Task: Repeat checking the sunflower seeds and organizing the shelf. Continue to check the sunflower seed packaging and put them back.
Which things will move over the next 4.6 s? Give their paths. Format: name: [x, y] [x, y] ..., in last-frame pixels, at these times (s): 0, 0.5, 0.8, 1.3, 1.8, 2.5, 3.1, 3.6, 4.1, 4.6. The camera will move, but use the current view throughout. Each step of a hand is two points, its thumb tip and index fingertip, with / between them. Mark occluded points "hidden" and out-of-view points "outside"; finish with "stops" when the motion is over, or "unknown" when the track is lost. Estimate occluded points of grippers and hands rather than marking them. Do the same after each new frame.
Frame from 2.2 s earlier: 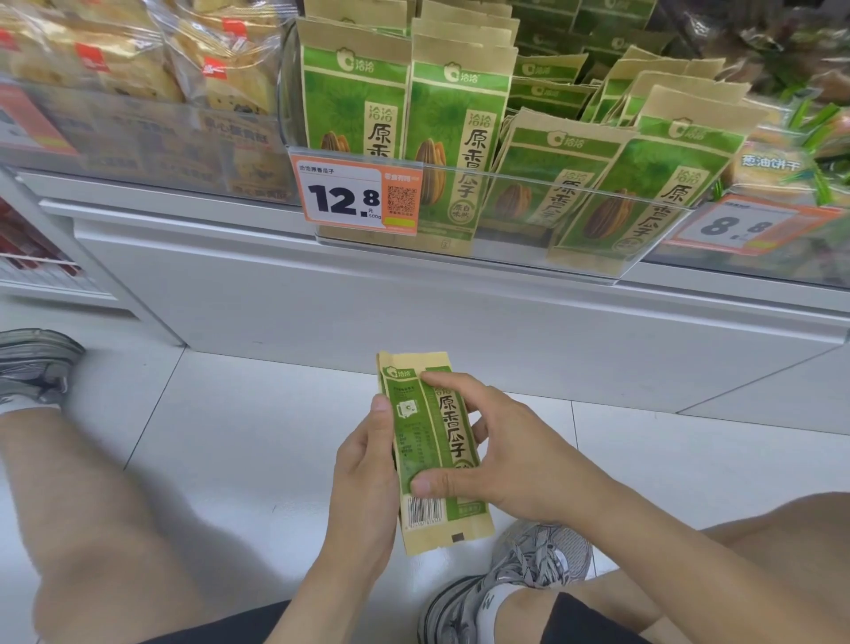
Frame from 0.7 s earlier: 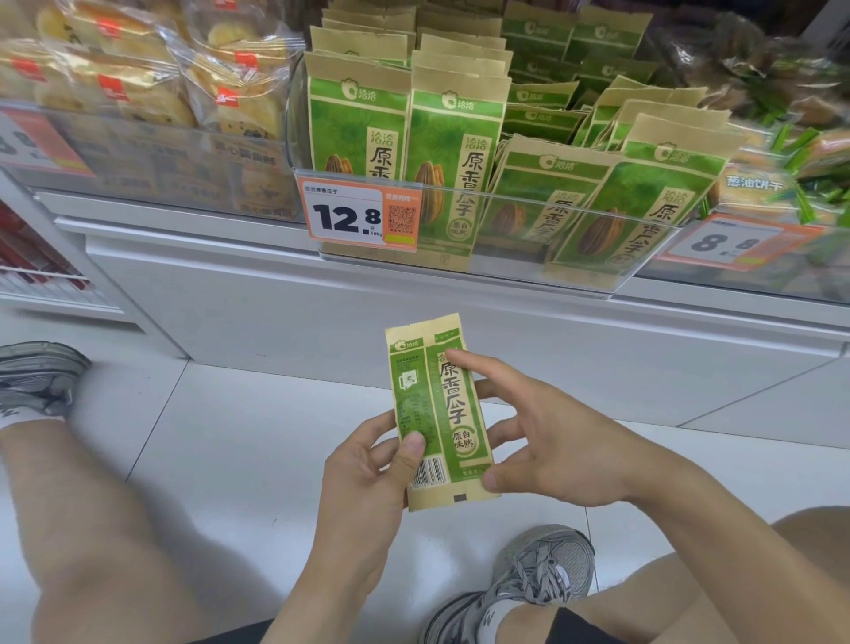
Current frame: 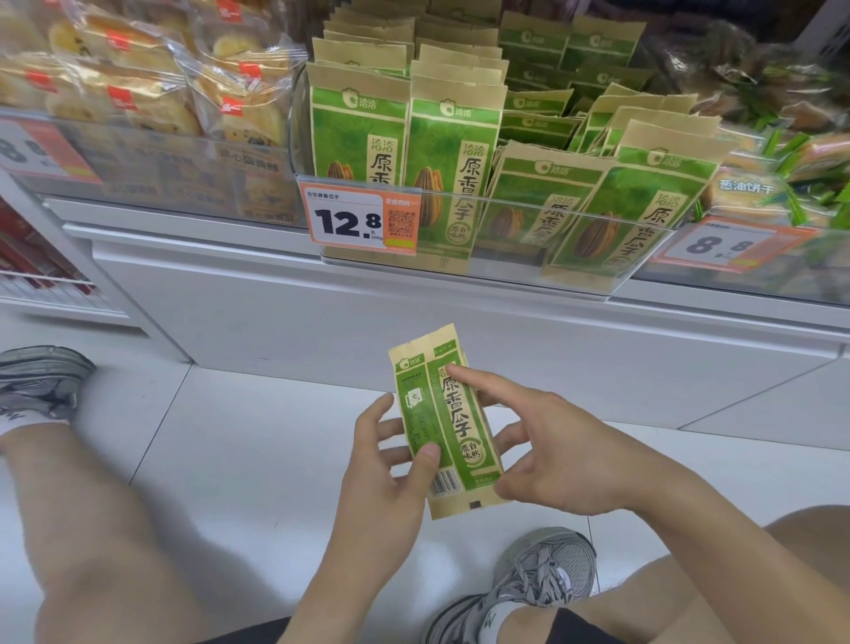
green sunflower seed packet: [446, 421] [422, 428] [434, 451] [441, 488] [421, 486] [378, 464] [419, 438] [439, 427] [615, 278] outside
left hand: [432, 446]/[406, 394] [444, 428]/[411, 382] [439, 429]/[431, 399] [425, 421]/[423, 402] [386, 401]/[406, 418] [320, 401]/[368, 400] [374, 411]/[414, 417] [415, 437]/[418, 421] [453, 371]/[453, 356] [565, 131]/[521, 158]
right hand: [494, 484]/[438, 365] [437, 475]/[424, 377] [446, 416]/[439, 392] [435, 432]/[435, 437] [411, 466]/[411, 440] [416, 550]/[386, 432] [430, 454]/[443, 420] [465, 466]/[464, 430] [630, 306]/[642, 255] [756, 13]/outside

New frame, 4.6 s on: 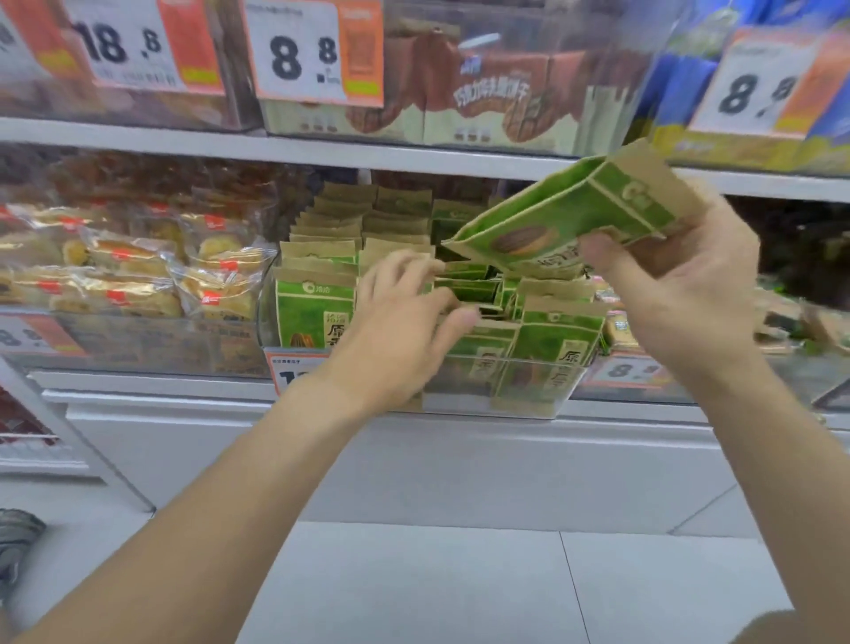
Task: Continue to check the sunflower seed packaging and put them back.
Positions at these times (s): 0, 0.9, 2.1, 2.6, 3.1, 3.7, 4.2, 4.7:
green sunflower seed packet: [571, 215] [508, 227] [463, 231] stops
green sunflower seed packet: hidden hidden hidden hidden hidden [482, 383] [347, 417] [439, 356]
left hand: [475, 307]/[452, 316] [480, 327]/[445, 303] [476, 326]/[439, 309] [477, 325]/[440, 310] [476, 322]/[443, 307] [474, 316]/[463, 260] [330, 422]/[341, 398] [415, 359]/[428, 349]
right hand: [584, 237]/[622, 199] [529, 249]/[531, 236] [471, 226]/[465, 226] [466, 207]/[472, 192] [486, 237]/[493, 233] [555, 257]/[551, 259] [385, 339]/[381, 327] [444, 425]/[479, 266]

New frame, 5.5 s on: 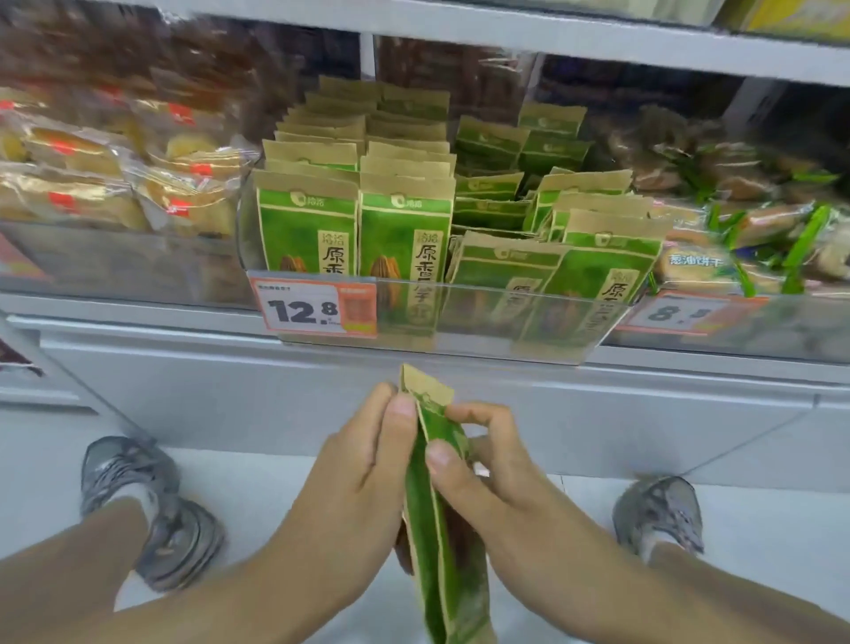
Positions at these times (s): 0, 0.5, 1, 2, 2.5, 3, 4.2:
green sunflower seed packet: [445, 518] [455, 494] [433, 464] [429, 460] [424, 478] [423, 478] [426, 453]
left hand: [408, 395]/[437, 427] [430, 429]/[430, 454] [435, 499]/[439, 519] [408, 506]/[413, 506] [435, 443]/[452, 403] [428, 417]/[452, 472] [414, 398]/[460, 431]
right hand: [444, 439]/[438, 399] [438, 408]/[430, 435] [431, 484]/[435, 425] [455, 439]/[457, 430] [446, 427]/[446, 455] [457, 420]/[446, 469] [426, 506]/[456, 419]

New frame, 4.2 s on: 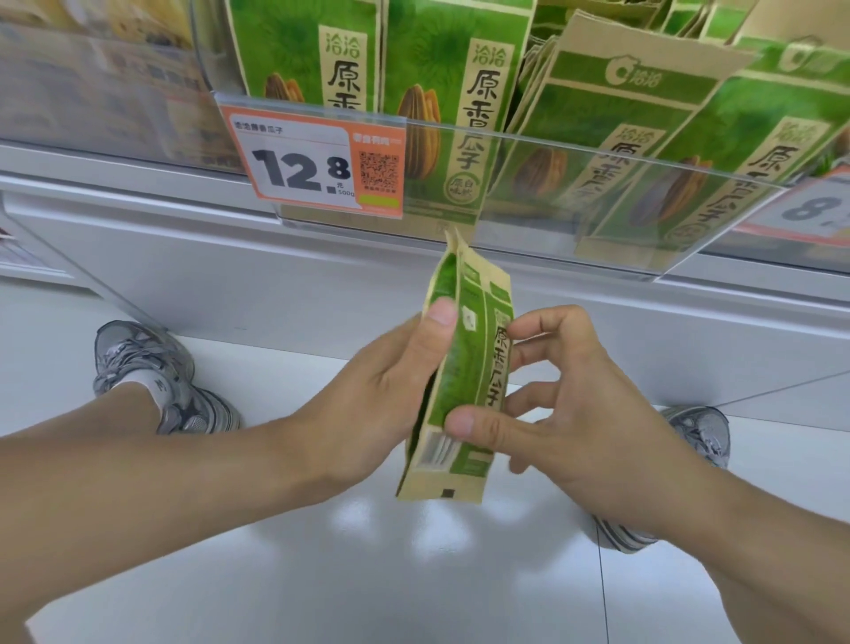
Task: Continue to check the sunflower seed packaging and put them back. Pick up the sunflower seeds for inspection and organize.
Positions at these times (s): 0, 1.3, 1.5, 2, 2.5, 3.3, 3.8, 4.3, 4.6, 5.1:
green sunflower seed packet: [461, 372] [478, 371] [468, 380] [540, 294] outside [574, 83] [555, 132] [576, 99] stops
green sunflower seed packet: [744, 139] [744, 139] [744, 139] [744, 139] [744, 139] [744, 139] [744, 139] [740, 143] hidden [486, 346]
left hand: [449, 300]/[503, 347] [465, 379]/[453, 331] [558, 429]/[518, 346] [520, 330]/[506, 295] [540, 165]/[537, 56] [474, 181]/[483, 59] [459, 140]/outside [463, 145]/[478, 40] [645, 159]/outside [458, 367]/[475, 322]
right hand: [461, 442]/[502, 332] [528, 459]/[503, 331] [480, 493]/[470, 343] [583, 314]/[576, 274] outside [605, 63]/outside outside [784, 90]/[810, 43] unknown

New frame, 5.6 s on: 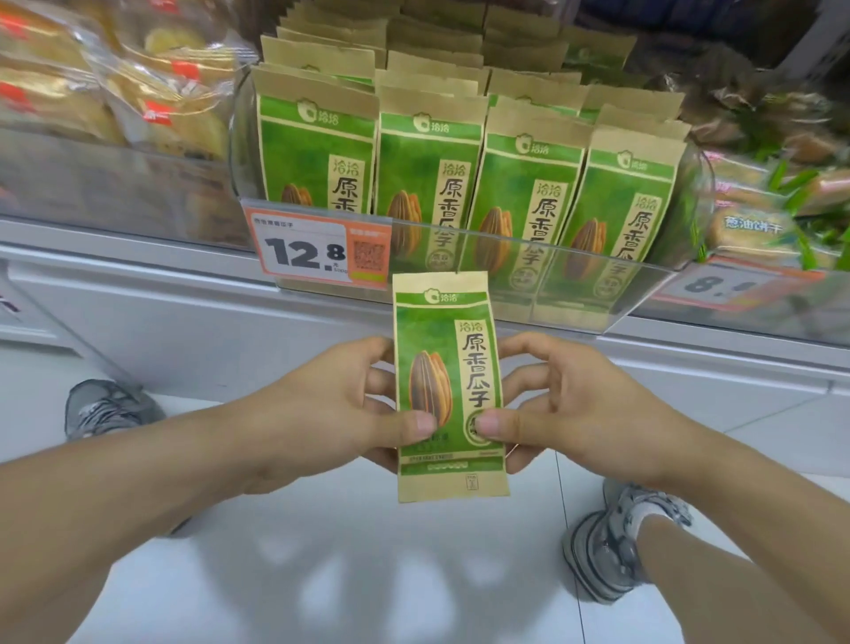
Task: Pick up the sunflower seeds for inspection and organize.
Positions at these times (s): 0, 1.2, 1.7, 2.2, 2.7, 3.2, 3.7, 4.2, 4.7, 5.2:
green sunflower seed packet: [449, 386] [473, 415] [480, 469] [495, 438] [488, 419] [488, 409] [475, 428] [486, 403] [498, 402] [478, 376]
left hand: [435, 430]/[437, 372] [437, 322]/[446, 351] [462, 365]/[464, 401] [489, 496]/[450, 498] [486, 464]/[452, 480] [470, 446]/[449, 468] [470, 478]/[448, 494] [474, 455]/[457, 470] [483, 459]/[467, 470] [456, 389]/[457, 373]
right hand: [483, 427]/[477, 357] [481, 421]/[469, 305] [486, 359]/[471, 379] [496, 333]/[490, 357] [472, 494]/[474, 330] [477, 499]/[476, 325] [471, 519]/[463, 338] [495, 516]/[470, 304] [502, 509]/[483, 298] [497, 390]/[500, 348]

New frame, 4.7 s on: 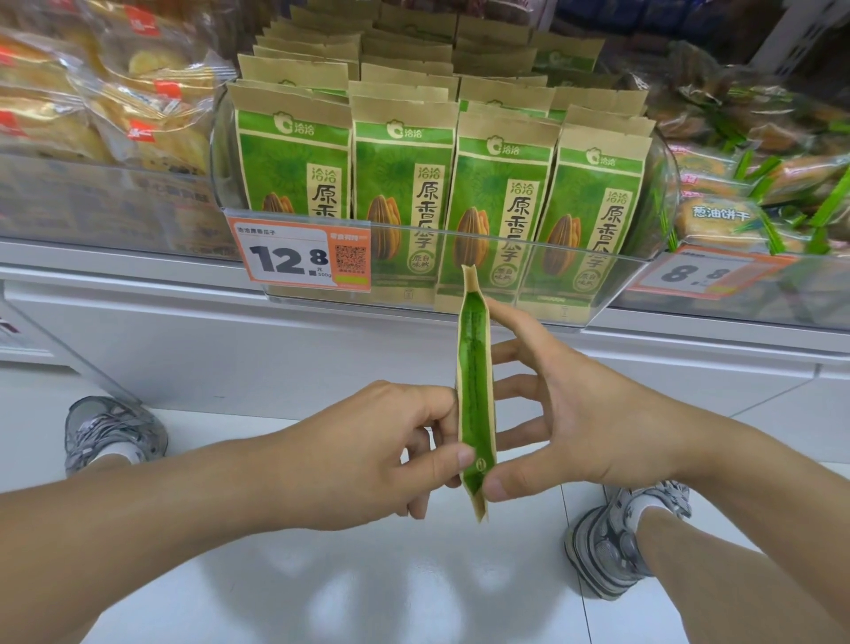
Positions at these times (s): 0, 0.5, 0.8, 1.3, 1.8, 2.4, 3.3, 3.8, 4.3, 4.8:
green sunflower seed packet: [475, 392] [458, 369] [439, 395] [439, 433] [436, 407] [448, 422] [451, 385] [468, 394] [471, 342] [543, 356]
left hand: [466, 450]/[451, 461] [439, 384]/[441, 369] [449, 359]/[450, 337] [465, 344]/[486, 443] [452, 339]/[457, 381] [483, 371]/[468, 365] [465, 338]/[482, 352] [460, 390]/[476, 386] [492, 358]/[496, 331] [530, 362]/[568, 268]
right hand: [486, 497]/[461, 294] [477, 382]/[483, 343] [473, 334]/[486, 373] [471, 363]/[459, 401] [427, 461]/[440, 418] [447, 471]/[441, 436] [451, 398]/[477, 377] [503, 355]/[512, 309] [501, 347]/[505, 343] [563, 303]/[543, 305]

